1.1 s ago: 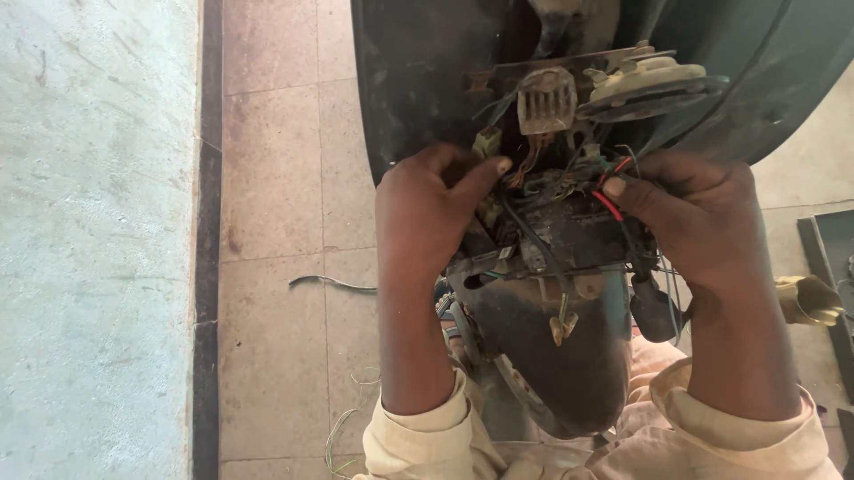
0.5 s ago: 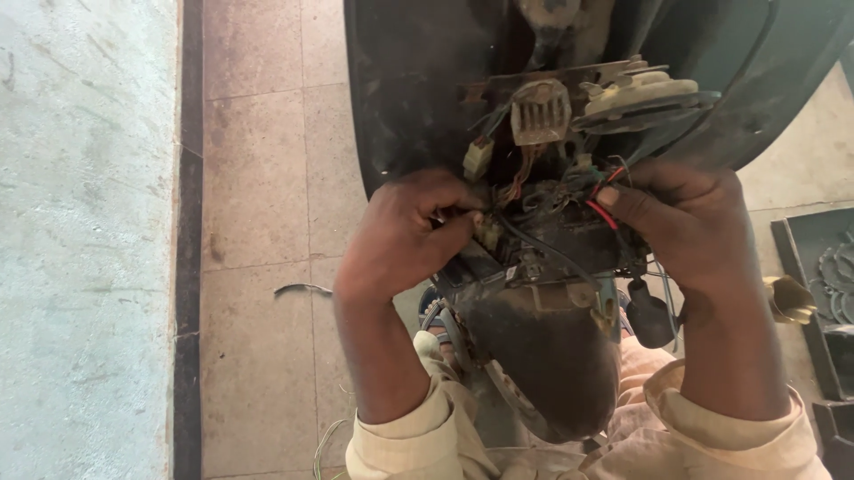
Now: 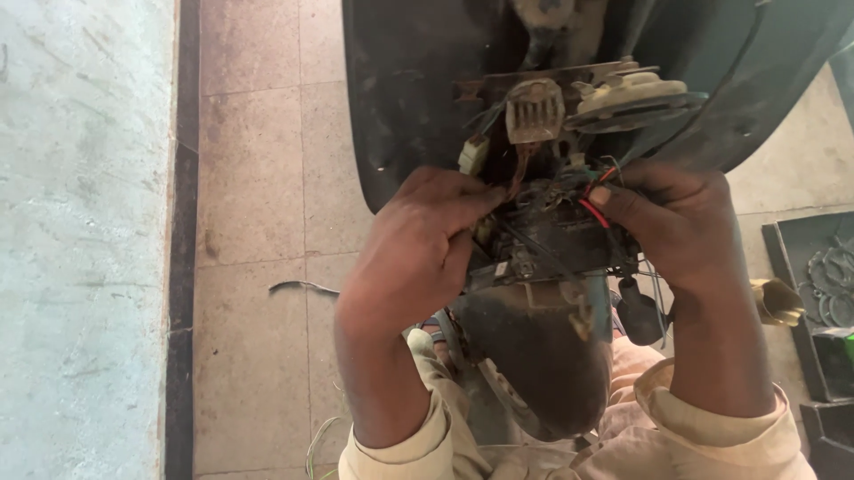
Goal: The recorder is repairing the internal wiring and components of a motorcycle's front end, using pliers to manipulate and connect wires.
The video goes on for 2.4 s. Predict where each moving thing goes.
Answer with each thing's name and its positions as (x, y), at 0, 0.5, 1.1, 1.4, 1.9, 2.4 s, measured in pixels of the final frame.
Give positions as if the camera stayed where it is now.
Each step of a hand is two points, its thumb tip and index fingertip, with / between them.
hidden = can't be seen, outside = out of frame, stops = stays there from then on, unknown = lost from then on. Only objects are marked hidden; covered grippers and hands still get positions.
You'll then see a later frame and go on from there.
black cable with pale connectors: (544, 253) (525, 246) (534, 250) (528, 243) (529, 258) (501, 268)
left hand: (457, 229)/(498, 193) (437, 175)/(435, 161) (439, 178)/(446, 189) (444, 202)/(458, 186) (436, 192)/(452, 187) (420, 194)/(443, 187)

